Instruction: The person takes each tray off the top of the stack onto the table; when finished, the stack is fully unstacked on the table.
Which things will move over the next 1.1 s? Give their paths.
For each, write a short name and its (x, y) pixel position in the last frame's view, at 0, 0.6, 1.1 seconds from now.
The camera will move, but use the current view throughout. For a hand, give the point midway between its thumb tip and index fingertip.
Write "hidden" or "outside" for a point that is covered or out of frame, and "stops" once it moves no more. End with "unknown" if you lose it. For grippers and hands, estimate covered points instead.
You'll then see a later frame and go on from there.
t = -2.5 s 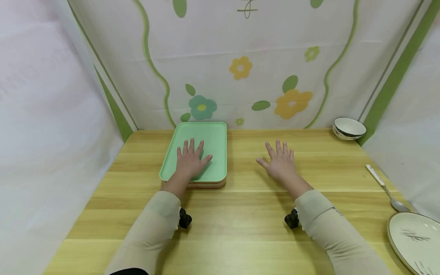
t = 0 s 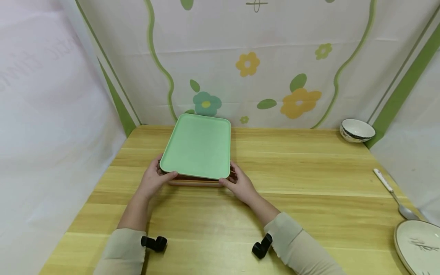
left hand: (169, 162) (164, 159) (156, 159)

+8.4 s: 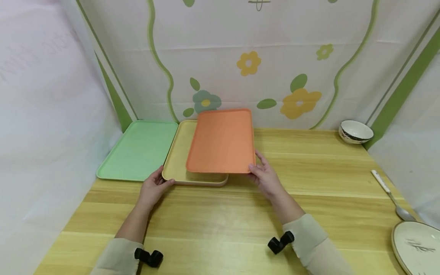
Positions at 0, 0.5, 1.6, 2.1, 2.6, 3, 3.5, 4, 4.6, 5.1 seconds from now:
orange plastic tray: (222, 140) (252, 137) (268, 151) (260, 153) stops
yellow plastic tray: (183, 151) (183, 151) (183, 151) (183, 151) (183, 151) (183, 151) (183, 151) (183, 151) (196, 153) (196, 151)
right hand: (253, 158) (286, 156) (302, 169) (294, 171) (291, 170) (281, 162) (256, 159) (232, 162) (227, 164) (226, 162)

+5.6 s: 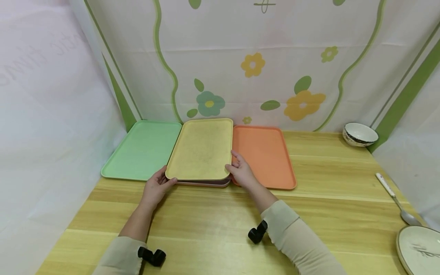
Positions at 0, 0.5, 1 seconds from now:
yellow plastic tray: (202, 148) (205, 146) (221, 138)
right hand: (228, 158) (234, 156) (252, 150)

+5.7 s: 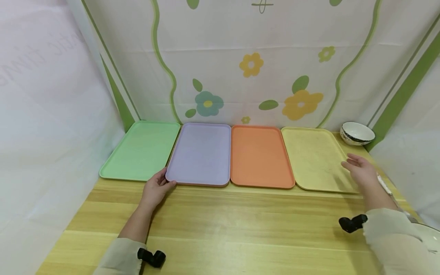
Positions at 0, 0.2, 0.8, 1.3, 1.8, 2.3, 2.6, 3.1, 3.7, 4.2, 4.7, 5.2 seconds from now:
purple plastic tray: (201, 152) (201, 152) (201, 152) (201, 152) (201, 152) (201, 152) (201, 152) (201, 151) (202, 150) (212, 145) (236, 139) (262, 139)
right hand: (348, 156) (335, 153) (289, 151) (253, 155) (233, 160) (228, 163) (227, 165) (228, 161) (227, 159) (240, 154) (269, 147) (297, 144)

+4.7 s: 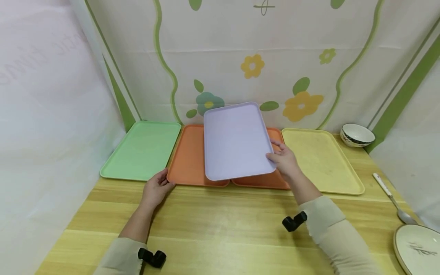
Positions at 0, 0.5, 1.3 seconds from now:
purple plastic tray: (237, 140) (263, 140) hidden
right hand: (270, 148) (298, 145) unknown

